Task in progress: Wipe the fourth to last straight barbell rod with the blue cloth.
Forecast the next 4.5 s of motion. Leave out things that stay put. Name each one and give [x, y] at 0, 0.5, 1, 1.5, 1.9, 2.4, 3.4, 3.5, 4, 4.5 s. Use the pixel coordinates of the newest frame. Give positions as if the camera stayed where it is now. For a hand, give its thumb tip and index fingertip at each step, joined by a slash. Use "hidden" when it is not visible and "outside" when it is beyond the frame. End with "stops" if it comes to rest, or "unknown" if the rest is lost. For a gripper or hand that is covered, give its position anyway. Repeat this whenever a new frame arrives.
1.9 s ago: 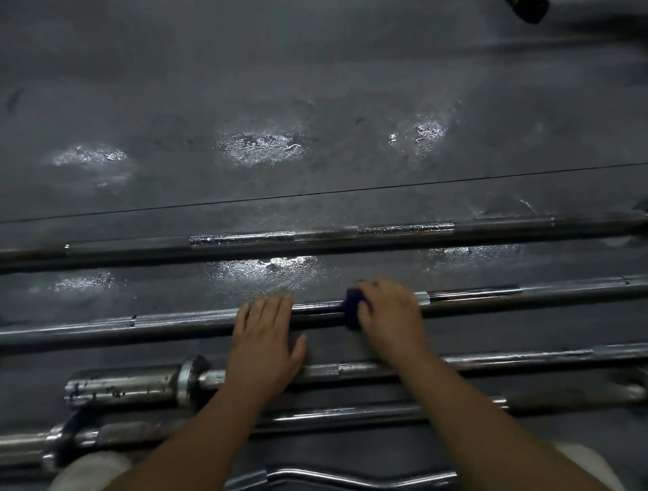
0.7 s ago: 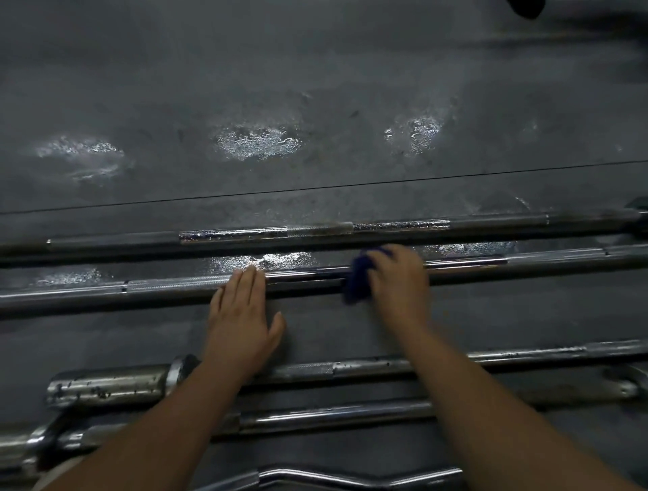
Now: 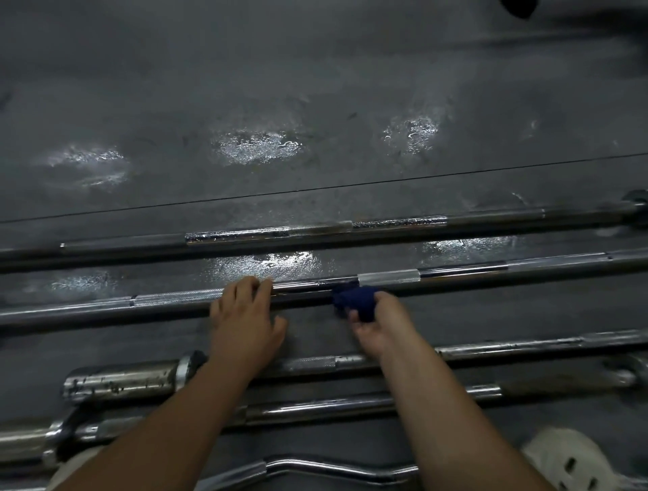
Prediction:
blue cloth: [355, 302] [284, 297] [385, 281] [348, 303] [338, 293] [436, 262] [305, 310] [362, 303] [317, 305] [413, 289]
long straight chrome barbell: [389, 280] [391, 290] [392, 301] [394, 290] [386, 276] [388, 284] [393, 302] [394, 302] [396, 302] [387, 289]
left hand: [276, 319]/[267, 289] [279, 335]/[264, 298] [275, 353]/[265, 310] [282, 317]/[267, 273] [273, 313]/[263, 271] [276, 327]/[263, 284] [277, 348]/[266, 310] [273, 347]/[267, 310] [283, 347]/[268, 300] [278, 324]/[270, 293]
right hand: [364, 296]/[358, 292] [294, 311]/[288, 301] [384, 300]/[387, 290] [353, 296]/[355, 289] [338, 294]/[341, 286] [420, 275]/[429, 264] [319, 338]/[313, 307] [382, 330]/[374, 298] [333, 324]/[326, 306] [406, 301]/[408, 295]

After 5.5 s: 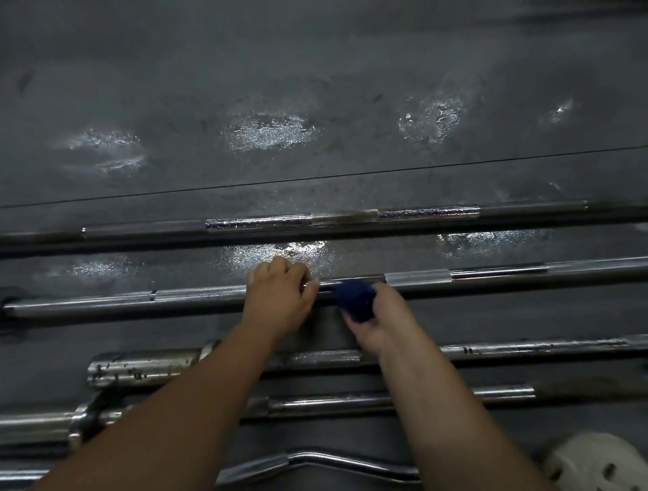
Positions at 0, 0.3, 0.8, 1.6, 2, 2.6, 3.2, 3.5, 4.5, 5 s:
blue cloth: [355, 299] [387, 266] [362, 280] [367, 268] [375, 273] [373, 296] [307, 481] hidden [332, 289] [337, 282]
long straight chrome barbell: [418, 280] [424, 294] [421, 292] [418, 272] [418, 280] [429, 295] [438, 300] [438, 300] [438, 300] [419, 295]
left hand: [313, 278]/[304, 280] [314, 300]/[305, 296] [317, 329]/[299, 293] [300, 293]/[287, 275] [291, 328]/[283, 281] [266, 342]/[250, 285] outside unknown
right hand: [362, 289]/[363, 280] [380, 290]/[381, 281] [389, 304]/[379, 270] [362, 280]/[374, 269] [388, 289]/[383, 277] [390, 314]/[376, 284] outside/[319, 428] unknown

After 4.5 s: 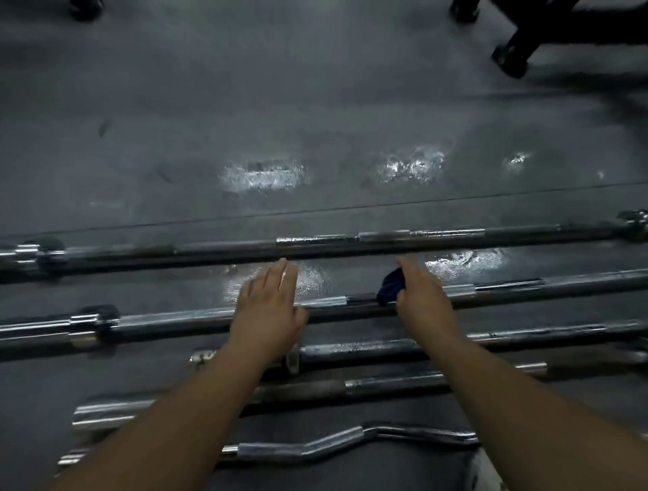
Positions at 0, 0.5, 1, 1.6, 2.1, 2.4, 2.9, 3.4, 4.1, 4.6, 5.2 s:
blue cloth: [391, 286] [386, 285] [395, 273] [346, 279] [384, 287] [386, 294] [415, 282] [335, 306] [320, 264] [300, 277] [357, 285]
long straight chrome barbell: [454, 295] [449, 295] [447, 281] [443, 269] [445, 272] [447, 278] [451, 293] [449, 294] [440, 264] [444, 270] [444, 284]
left hand: [302, 300]/[293, 258] [318, 324]/[310, 302] [314, 303]/[312, 276] [309, 294]/[312, 274] [326, 282]/[315, 278] [323, 283]/[318, 282] [329, 299]/[326, 297] [327, 313]/[327, 292] [284, 289]/[282, 274] [292, 294]/[287, 279] [283, 300]/[285, 295]
right hand: [410, 289]/[404, 261] [387, 302]/[386, 291] [404, 285]/[410, 269] [356, 294]/[360, 277] [381, 286]/[381, 277] [395, 287]/[392, 279] [406, 303]/[411, 292] [342, 317]/[342, 297] [324, 270]/[326, 266] [311, 284]/[313, 278] [365, 284]/[367, 283]

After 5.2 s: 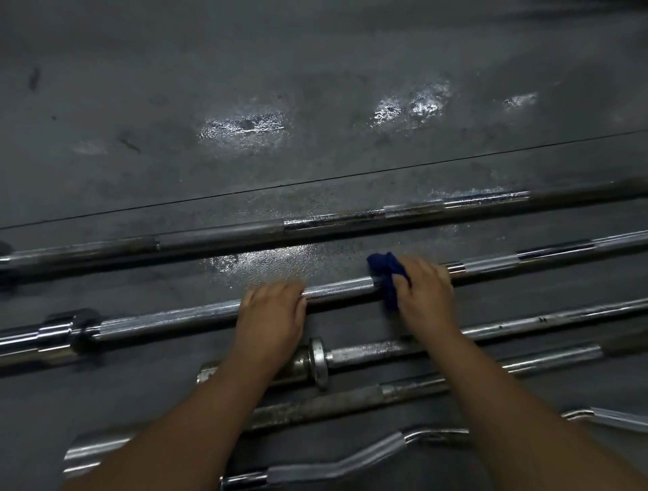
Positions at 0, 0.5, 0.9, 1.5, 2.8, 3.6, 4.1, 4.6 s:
blue cloth: [386, 273] [345, 296] [359, 293] [394, 277] [382, 263] [322, 295] [325, 295] [378, 302]
long straight chrome barbell: [491, 266] [499, 283] [493, 280] [489, 278] [481, 256] [494, 278] stops
left hand: [302, 300]/[302, 292] [289, 311]/[296, 298] [297, 316]/[297, 305] [312, 334]/[299, 309] [280, 308]/[279, 284] [267, 340]/[274, 314] [256, 310]/[266, 305] [283, 332]/[275, 312]
right hand: [398, 273]/[397, 268] [361, 292]/[361, 284] [372, 289]/[380, 291] [390, 302]/[394, 286] [397, 257]/[396, 272] [336, 297]/[333, 299] [335, 301]/[332, 301] [388, 309]/[393, 286]

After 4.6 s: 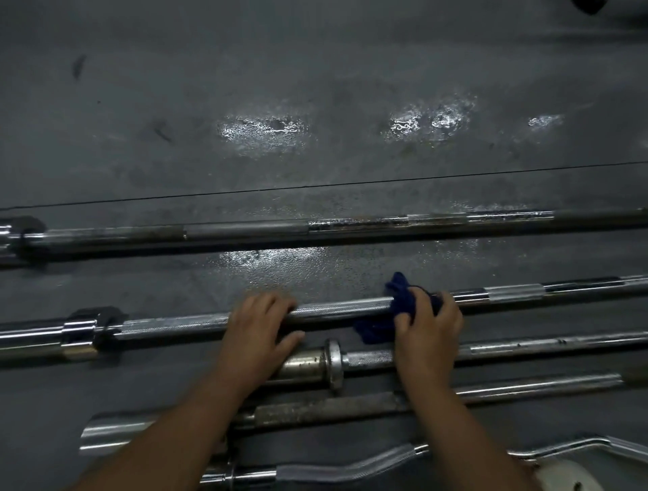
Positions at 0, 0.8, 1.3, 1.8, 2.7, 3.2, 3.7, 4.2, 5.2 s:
blue cloth: [395, 309] [354, 280] [402, 264] [356, 270] [344, 309] [321, 323] [380, 295] [329, 275] [325, 277]
long straight chrome barbell: [514, 294] [507, 262] [509, 266] [508, 269] [513, 291] [519, 303] [516, 295] [510, 272] [509, 272]
left hand: [300, 330]/[293, 310] [291, 287]/[291, 272] [296, 288]/[292, 272] [290, 306]/[293, 274] [295, 319]/[293, 304] [285, 307]/[289, 303] [313, 309]/[306, 304] [294, 279]/[291, 280] [309, 285]/[292, 286]
right hand: [404, 316]/[411, 294] [375, 276]/[374, 263] [434, 269]/[433, 244] [381, 276]/[382, 266] [368, 295]/[356, 275] [351, 308]/[349, 306] [391, 286]/[395, 284] [350, 281]/[346, 268] [337, 284]/[335, 273]

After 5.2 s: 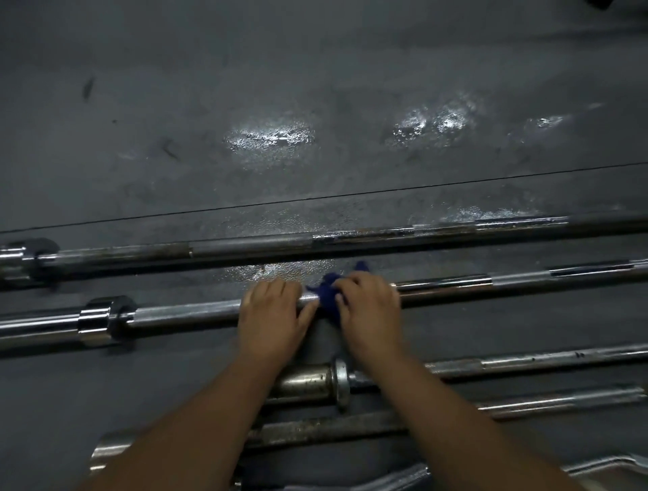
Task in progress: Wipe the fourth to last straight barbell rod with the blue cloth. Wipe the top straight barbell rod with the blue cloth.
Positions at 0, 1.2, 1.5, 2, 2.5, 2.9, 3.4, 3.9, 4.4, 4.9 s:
blue cloth: [329, 292] outside hidden hidden [253, 312] [229, 305] [227, 324] [265, 303] [258, 296] [232, 316]
long straight chrome barbell: [520, 280] outside outside outside outside [527, 303] [528, 302] [516, 284] [510, 281] [505, 294]

